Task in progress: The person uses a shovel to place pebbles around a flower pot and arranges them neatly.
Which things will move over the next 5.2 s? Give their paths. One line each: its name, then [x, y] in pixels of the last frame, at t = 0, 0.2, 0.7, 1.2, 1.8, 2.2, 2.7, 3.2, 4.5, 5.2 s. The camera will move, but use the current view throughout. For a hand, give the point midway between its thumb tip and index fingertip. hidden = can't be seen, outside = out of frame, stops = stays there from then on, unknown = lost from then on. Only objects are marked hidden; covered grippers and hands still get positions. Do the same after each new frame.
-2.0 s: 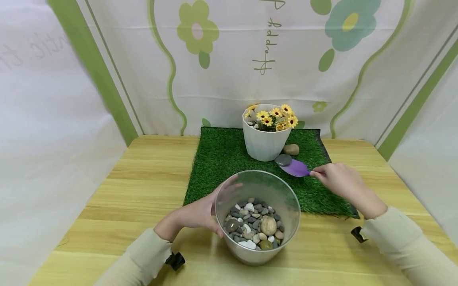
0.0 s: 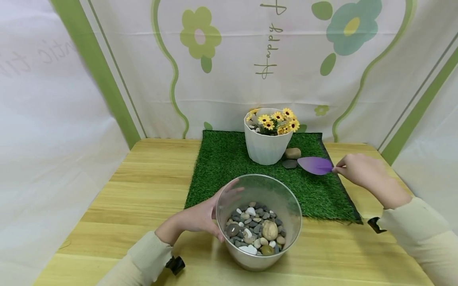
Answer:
purple garden shovel: [320, 166] [318, 165] [312, 162] [297, 162] [275, 191] [268, 204] [262, 206] [257, 219] [251, 218] [256, 222]
right hand: [337, 173] [335, 171] [331, 167] [322, 168] [299, 192] [296, 208] [288, 207] [284, 220] [271, 218] [277, 224]

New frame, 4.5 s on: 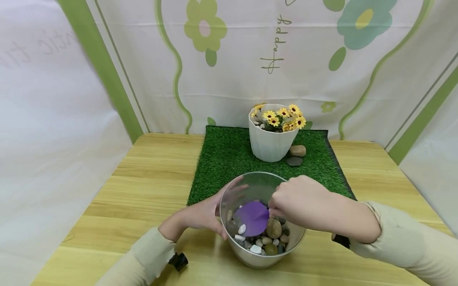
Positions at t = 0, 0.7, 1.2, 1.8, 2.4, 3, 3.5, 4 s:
purple garden shovel: [255, 218] [261, 222] [261, 216] [272, 195] [288, 174] [297, 168] [302, 171] [303, 174]
small scoop of brown, gray and white pebbles: [236, 227] [239, 230] [238, 221] [247, 196] [263, 170] [274, 164] [283, 166] [287, 170]
right hand: [276, 218] [283, 224] [280, 216] [293, 195] [311, 176] [315, 173] [319, 177] [317, 180]

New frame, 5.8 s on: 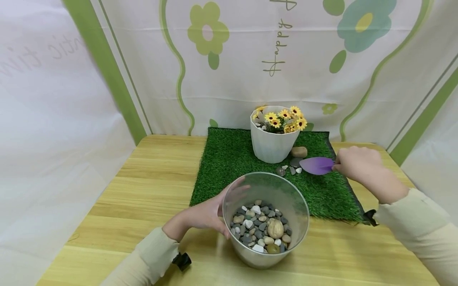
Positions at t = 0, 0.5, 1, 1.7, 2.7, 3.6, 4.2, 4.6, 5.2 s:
purple garden shovel: [320, 165] [316, 173] [303, 161] [273, 202] [263, 197] [258, 214] [259, 215] stops
right hand: [338, 174] [338, 178] [331, 172] [302, 208] [287, 204] [281, 213] [276, 217] [276, 215] [281, 215]

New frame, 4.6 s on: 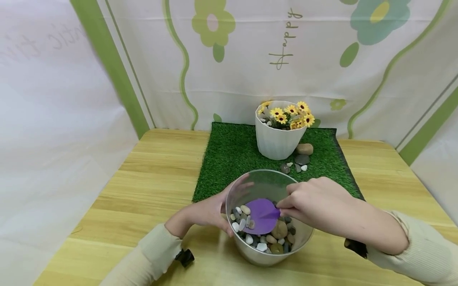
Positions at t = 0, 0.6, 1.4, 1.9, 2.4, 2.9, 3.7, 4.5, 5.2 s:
purple garden shovel: [263, 215] [267, 216] [269, 214] [270, 211] [273, 205] [280, 196] [291, 161] [288, 169] [294, 165]
scoop of mixed gray and beige pebbles: [243, 218] [245, 218] [246, 213] [248, 206] [251, 199] [259, 190] [275, 154] [275, 166] [273, 167]
right hand: [282, 216] [287, 216] [291, 213] [294, 211] [299, 204] [307, 198] [315, 165] [301, 174] [306, 165]

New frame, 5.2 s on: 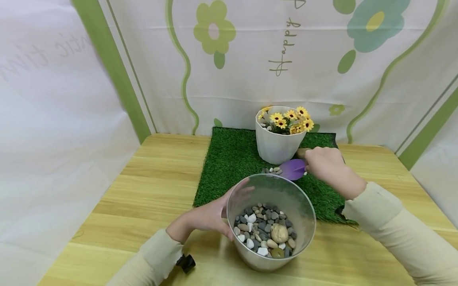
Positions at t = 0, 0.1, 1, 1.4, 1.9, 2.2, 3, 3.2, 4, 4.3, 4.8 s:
purple garden shovel: [294, 168] [296, 167] [301, 161] [293, 166] [272, 201] [271, 201] [265, 211] [263, 210] [262, 222] [261, 223] [263, 219]
right hand: [306, 168] [308, 167] [326, 163] [324, 170] [296, 201] [294, 203] [290, 215] [285, 217] [287, 219] [283, 226] [285, 220]

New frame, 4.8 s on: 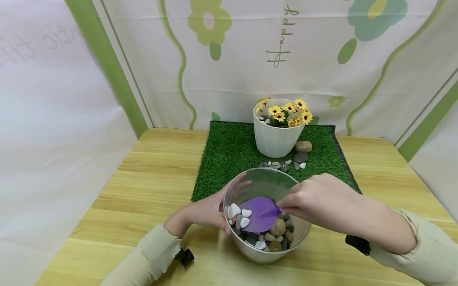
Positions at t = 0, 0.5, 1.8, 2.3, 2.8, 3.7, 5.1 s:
purple garden shovel: [260, 214] [262, 210] [265, 220] [267, 219] [271, 208] [293, 162] [279, 166]
scoop of mostly white pebbles: [239, 214] [239, 210] [241, 220] [241, 218] [245, 205] [272, 153] [264, 162]
right hand: [283, 215] [284, 210] [289, 219] [294, 218] [300, 209] [322, 168] [291, 168]

